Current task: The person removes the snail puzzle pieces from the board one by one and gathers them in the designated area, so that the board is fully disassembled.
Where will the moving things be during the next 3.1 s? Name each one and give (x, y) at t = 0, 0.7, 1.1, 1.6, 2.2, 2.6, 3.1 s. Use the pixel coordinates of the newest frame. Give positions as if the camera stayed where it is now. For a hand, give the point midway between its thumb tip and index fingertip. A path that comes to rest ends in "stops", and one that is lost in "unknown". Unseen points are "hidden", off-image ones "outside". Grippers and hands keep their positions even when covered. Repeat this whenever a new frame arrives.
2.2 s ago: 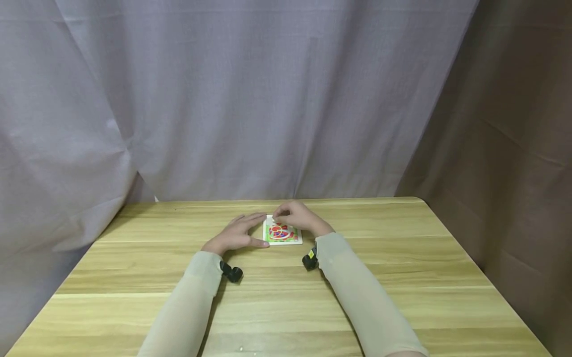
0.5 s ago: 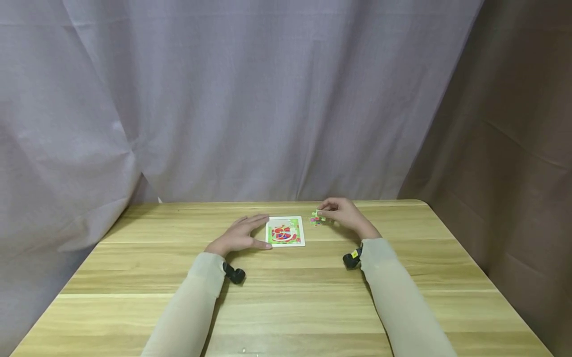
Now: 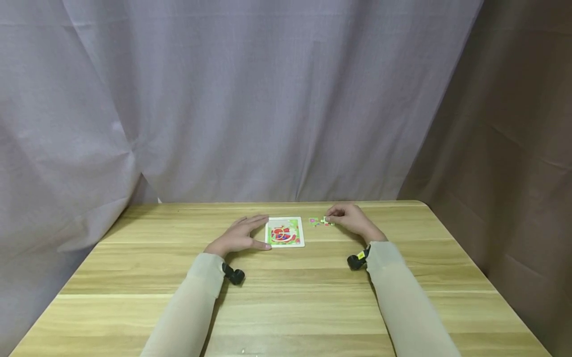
right hand: (335, 217) (334, 218) (334, 218) (334, 218) (334, 218) (334, 218) (317, 214)

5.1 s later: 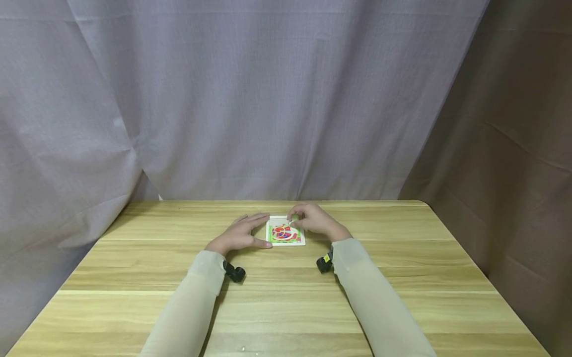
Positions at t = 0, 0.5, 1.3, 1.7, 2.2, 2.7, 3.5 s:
green corner puzzle piece: (293, 220) (293, 218) (320, 213) (345, 215) (344, 221) (345, 220) hidden
right hand: (299, 222) (298, 218) (326, 211) (350, 211) (351, 217) (351, 217) (322, 210)

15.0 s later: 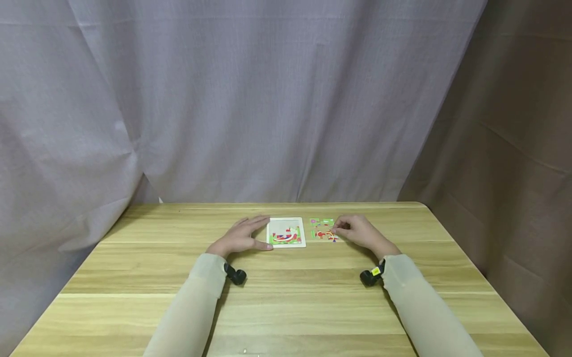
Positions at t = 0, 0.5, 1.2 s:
right hand: (342, 230) (340, 230) (311, 225)

